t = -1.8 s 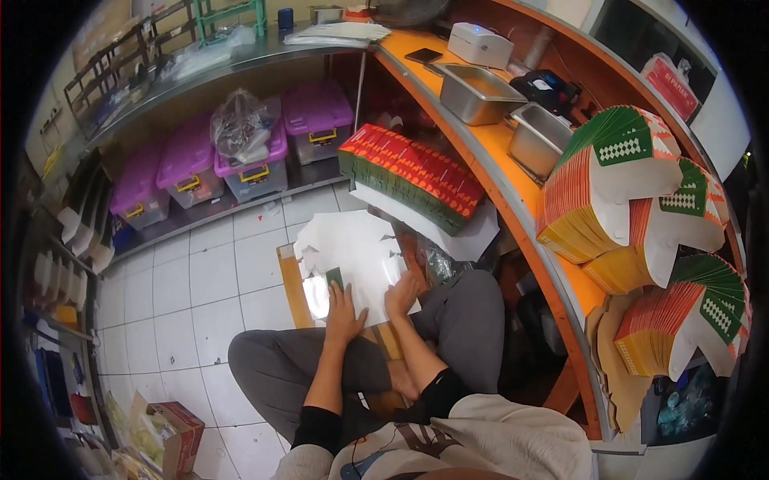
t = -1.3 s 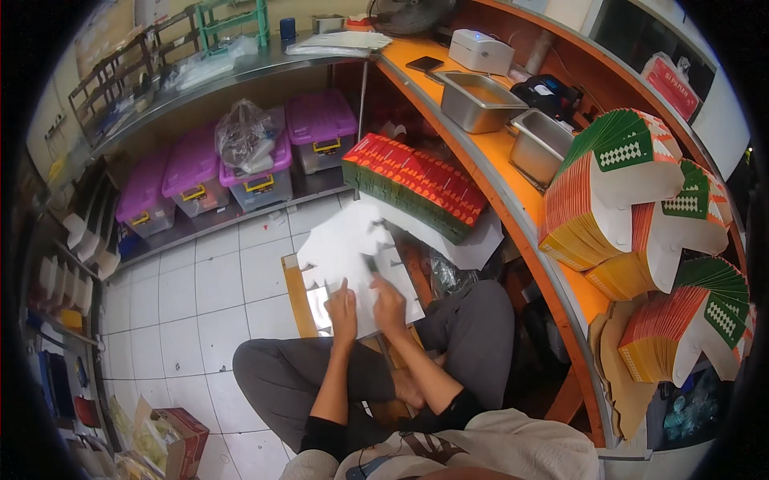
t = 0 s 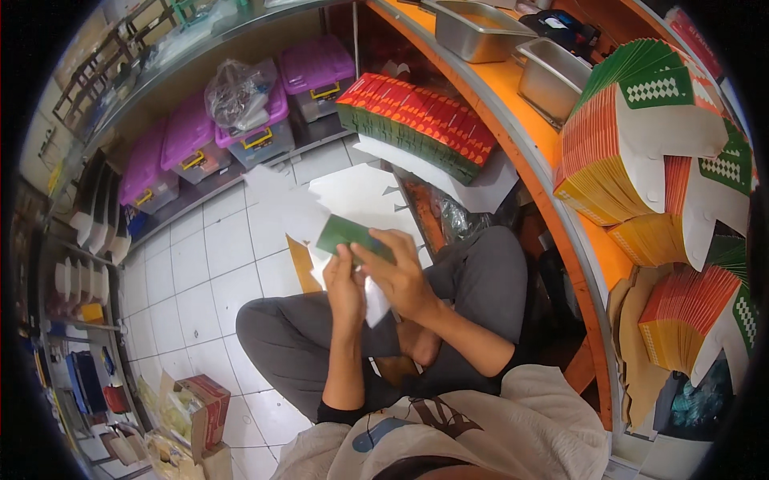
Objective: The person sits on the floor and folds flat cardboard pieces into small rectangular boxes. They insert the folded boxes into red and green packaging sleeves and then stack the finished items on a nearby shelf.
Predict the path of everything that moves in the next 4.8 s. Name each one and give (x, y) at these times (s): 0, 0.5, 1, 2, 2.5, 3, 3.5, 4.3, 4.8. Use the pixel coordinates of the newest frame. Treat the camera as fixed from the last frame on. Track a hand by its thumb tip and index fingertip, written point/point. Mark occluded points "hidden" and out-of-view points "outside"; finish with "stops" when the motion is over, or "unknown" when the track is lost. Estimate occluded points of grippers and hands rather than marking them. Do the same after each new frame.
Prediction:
red and green cardboard box: (348, 244) (348, 261) (350, 246) (355, 293) (340, 283) (347, 261) (353, 243) (451, 205) (497, 176)
left hand: (334, 245)/(353, 238) (273, 248)/(313, 245) (364, 256)/(363, 265) (363, 300)/(363, 291) (355, 294)/(353, 275) (330, 274)/(313, 258) (365, 291)/(342, 262) (352, 213)/(356, 201) (418, 122)/(380, 122)
right hand: (365, 273)/(353, 251) (401, 284)/(387, 289) (395, 280)/(394, 281) (372, 284)/(373, 257) (365, 292)/(363, 283) (390, 247)/(410, 258) (379, 276)/(402, 284) (484, 259)/(483, 238) (499, 218)/(506, 213)

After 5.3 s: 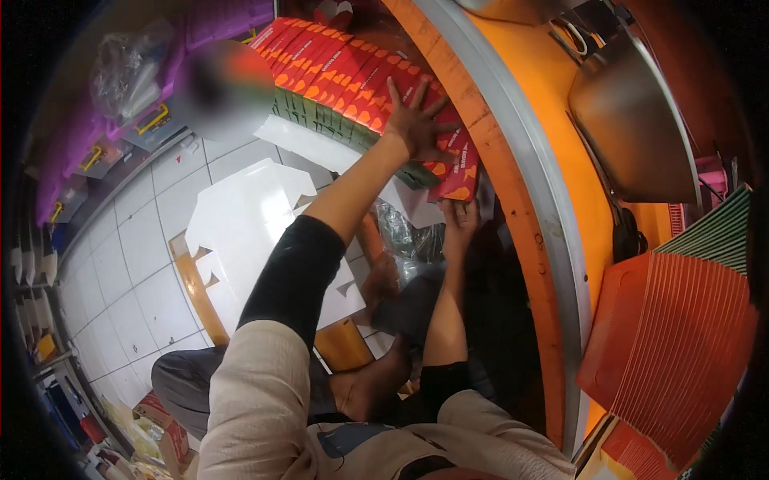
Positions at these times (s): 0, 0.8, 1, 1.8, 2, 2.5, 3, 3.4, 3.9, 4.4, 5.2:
red and green cardboard box: (255, 234) (255, 234) (255, 234) (255, 234) (270, 246) (274, 240) (268, 230) (272, 240) (197, 309) (211, 337) (236, 319)
right hand: (446, 201)/(458, 192) (441, 185)/(448, 177) (437, 181)/(440, 180) (421, 218)/(428, 210) (322, 263)/(357, 238) (332, 265)/(358, 244) (342, 252)/(349, 238) (312, 282)/(305, 263) (251, 401)/(224, 394) (292, 376)/(249, 390) (270, 381)/(244, 362)

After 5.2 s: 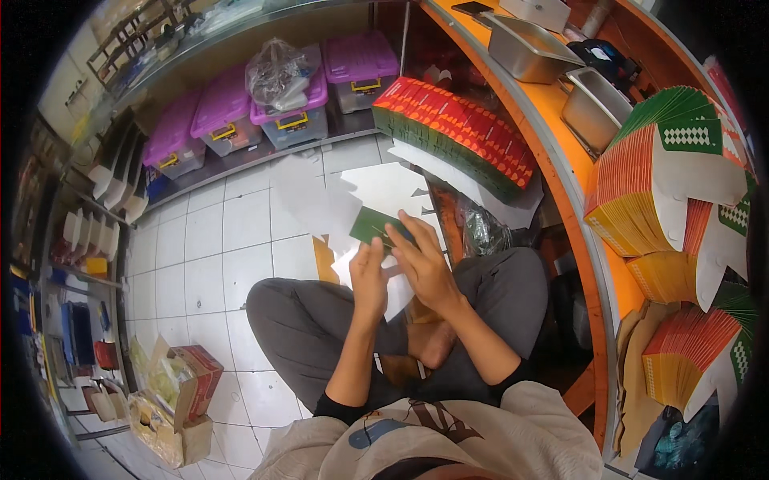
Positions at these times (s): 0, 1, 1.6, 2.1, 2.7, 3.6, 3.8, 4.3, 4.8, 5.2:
red and green cardboard box: (370, 232) (383, 234) (355, 291) (349, 284) (372, 263) (415, 228) (412, 241) (542, 212) stops
left hand: (370, 238)/(381, 228) (376, 253)/(387, 260) (389, 292)/(389, 285) (371, 292)/(371, 276) (329, 282)/(306, 269) (399, 313)/(365, 250) (377, 285)/(343, 240) (411, 163)/(407, 177) (422, 159)/(400, 170) (420, 155)/(395, 148)
right hand: (389, 265)/(384, 234) (407, 274)/(401, 278) (401, 276)/(395, 241) (388, 288)/(382, 273) (410, 256)/(428, 266) (392, 290)/(413, 294) (412, 284)/(418, 264) (558, 267)/(557, 258) (546, 249)/(551, 247) (536, 248)/(541, 244)

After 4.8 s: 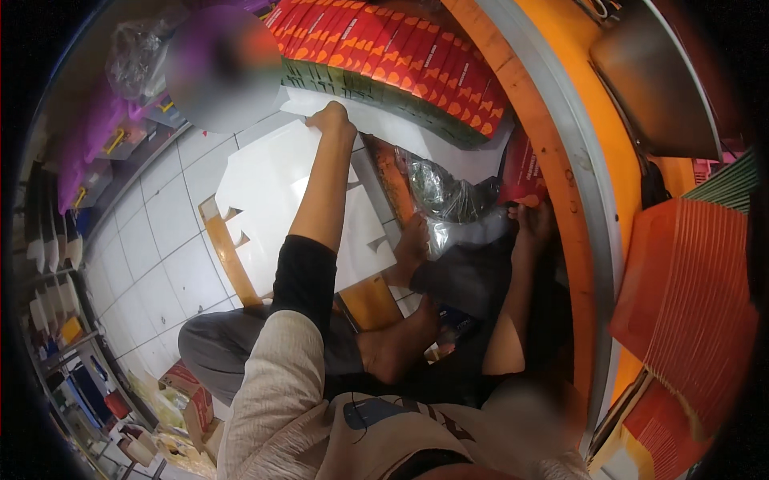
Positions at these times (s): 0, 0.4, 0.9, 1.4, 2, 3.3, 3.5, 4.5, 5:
red and green cardboard box: (520, 168) (517, 167) (523, 176) (520, 175) (518, 173) (508, 172) (506, 171) (511, 176) (488, 153)
row of nested red and green boxes: (384, 62) (395, 65) (392, 62) (393, 61) (390, 60) (397, 67) (397, 67) (402, 69) (392, 66)
white cardboard liner sheet: (390, 126) (390, 124) (365, 108) stops
left hand: (338, 97)/(313, 115) (334, 92)/(298, 91) (472, 165)/(457, 128) (461, 144)/(431, 107) (439, 114)/(414, 97) (356, 49)/(336, 51) (350, 45)/(334, 48) (355, 29)/(325, 16) (487, 115)/(490, 78)
right hand: (522, 207)/(529, 201) (509, 207)/(516, 199) (513, 212)/(520, 205) (512, 211)/(520, 201) (511, 210)/(518, 202) (504, 209)/(509, 202) (503, 209)/(509, 201) (507, 205)/(513, 200) (487, 180)/(496, 172)

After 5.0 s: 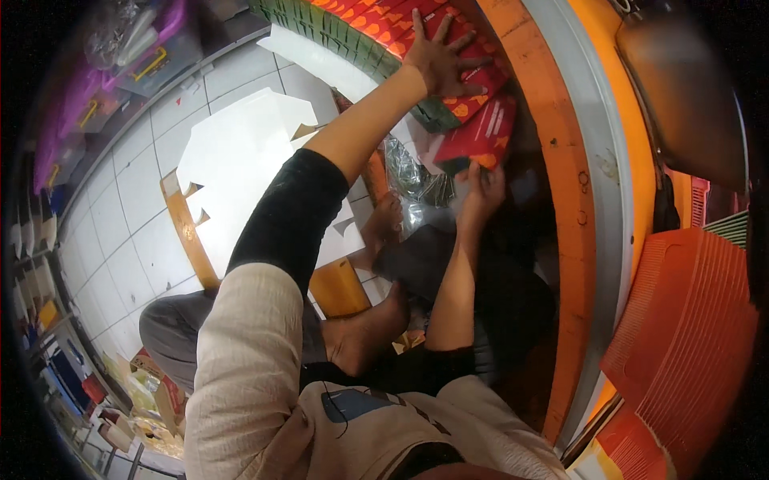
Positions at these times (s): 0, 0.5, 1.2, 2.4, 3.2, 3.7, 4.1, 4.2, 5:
red and green cardboard box: (477, 137) (487, 120) (489, 125) (483, 113) (484, 106) hidden hidden hidden hidden
red and green cardboard box: (250, 178) (250, 178) (250, 178) (250, 178) (246, 212) (239, 223) (152, 332) (146, 364) (216, 456)
right hand: (473, 165)/(483, 158) (469, 135)/(478, 129) (455, 143)/(458, 146) (444, 126)/(446, 138) (328, 198)/(360, 184) (308, 204)/(308, 188) (243, 316)/(211, 310) (248, 327)/(217, 313) (264, 339)/(237, 320)

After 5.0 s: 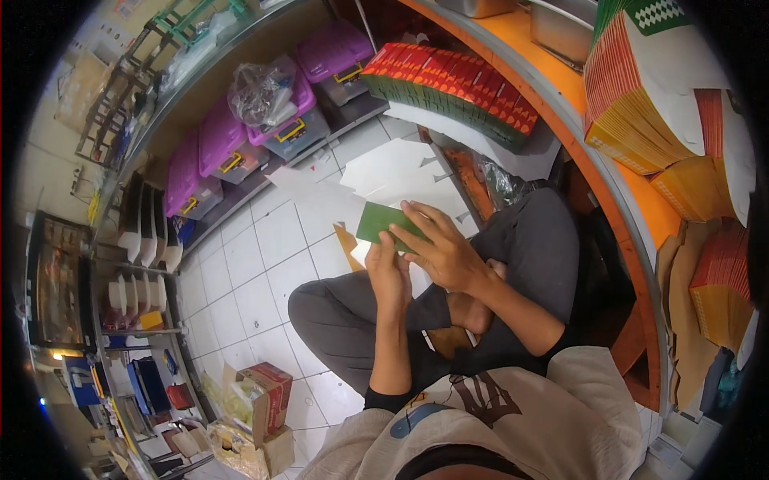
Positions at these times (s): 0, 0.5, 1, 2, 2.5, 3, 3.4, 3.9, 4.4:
red and green cardboard box: (382, 224) (391, 244) (385, 240) (405, 265) (400, 260) (401, 253) (397, 235) (412, 208) (432, 240)
left hand: (380, 233)/(392, 217) (332, 235)/(357, 224) (387, 237)/(394, 245) (411, 269)/(416, 262) (414, 264)/(410, 244) (374, 278)/(360, 271) (400, 262)/(389, 253) (446, 285)/(415, 248) (372, 230)/(386, 207)
right hand: (409, 260)/(396, 229) (434, 270)/(423, 269) (420, 258)/(415, 256) (426, 249)/(421, 233) (424, 254)/(431, 245) (438, 232)/(461, 236) (438, 251)/(462, 254) (429, 265)/(443, 265) (496, 258)/(489, 237)

